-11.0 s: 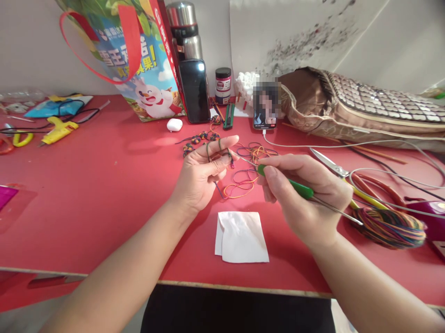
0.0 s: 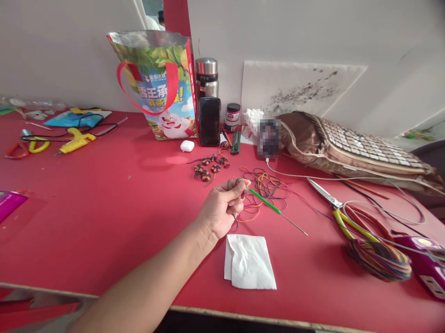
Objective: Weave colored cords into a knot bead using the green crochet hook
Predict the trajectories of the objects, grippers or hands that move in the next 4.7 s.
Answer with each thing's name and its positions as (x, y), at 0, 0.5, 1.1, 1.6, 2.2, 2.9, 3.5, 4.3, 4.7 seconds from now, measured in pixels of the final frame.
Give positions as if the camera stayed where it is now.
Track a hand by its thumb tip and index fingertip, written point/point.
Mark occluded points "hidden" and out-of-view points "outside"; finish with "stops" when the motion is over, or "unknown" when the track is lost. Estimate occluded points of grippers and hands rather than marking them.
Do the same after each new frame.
green crochet hook: (268, 203) (268, 204) (269, 204) (291, 211) (302, 210) (304, 209) (305, 204) (315, 209) (315, 210)
multicolored cord with unfinished knot bead: (244, 192) (244, 193) (245, 190) (260, 194) (268, 201) (264, 198) (266, 203) (268, 215) (267, 212)
left hand: (250, 182)/(248, 184) (251, 183)/(248, 185) (254, 183)/(249, 184) (272, 198)/(266, 188) (279, 209)/(272, 194) (275, 203)/(266, 184) (277, 212)/(269, 190) (278, 225)/(281, 203) (276, 221)/(274, 198)

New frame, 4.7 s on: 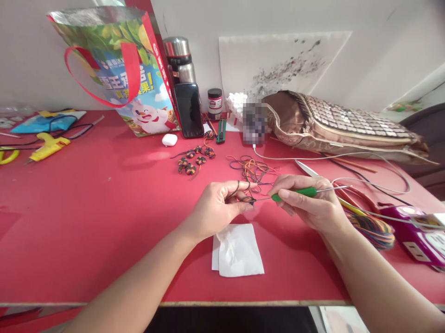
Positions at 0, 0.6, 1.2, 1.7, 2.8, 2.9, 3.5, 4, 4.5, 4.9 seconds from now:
green crochet hook: (296, 193) (272, 217) (287, 206) (299, 195) (284, 210) (285, 211) (289, 211) (284, 212) (278, 212) (282, 206)
multicolored cord with unfinished knot bead: (251, 201) (247, 188) (247, 189) (250, 197) (249, 193) (250, 193) (254, 199) (248, 196) (249, 191) (247, 189)
left hand: (259, 209)/(258, 186) (259, 190)/(246, 168) (257, 192)/(248, 194) (261, 202)/(258, 186) (263, 201)/(257, 180) (262, 201)/(258, 182) (258, 189)/(260, 182) (260, 195)/(258, 179) (258, 189)/(257, 173) (255, 187)/(252, 172)
right hand: (277, 192)/(273, 197) (256, 205)/(243, 193) (266, 196)/(260, 198) (277, 189)/(278, 196) (258, 201)/(249, 192) (258, 202)/(247, 194) (259, 202)/(251, 194) (257, 201)/(246, 197) (257, 201)/(249, 191) (260, 198)/(253, 192)

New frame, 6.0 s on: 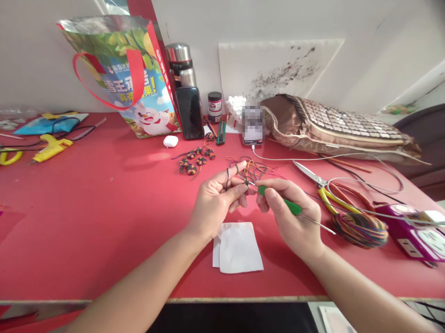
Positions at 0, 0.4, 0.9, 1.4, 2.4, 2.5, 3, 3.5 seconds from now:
green crochet hook: (282, 202) (274, 205) (273, 206) (273, 207) (282, 202) (282, 201) (288, 200) (294, 202)
multicolored cord with unfinished knot bead: (246, 184) (247, 186) (249, 186) (249, 185) (242, 183) (242, 184) (239, 184) (237, 191)
left hand: (253, 182)/(248, 161) (249, 184)/(244, 157) (252, 184)/(247, 159) (251, 185)/(241, 154) (248, 182)/(242, 154) (249, 182)/(242, 154) (245, 184)/(246, 163) (243, 192)/(250, 165)
right hand: (265, 191)/(256, 187) (257, 195)/(250, 188) (259, 198)/(253, 188) (259, 197)/(252, 188) (265, 200)/(256, 185) (266, 199)/(258, 185) (272, 199)/(260, 188) (280, 202)/(267, 194)

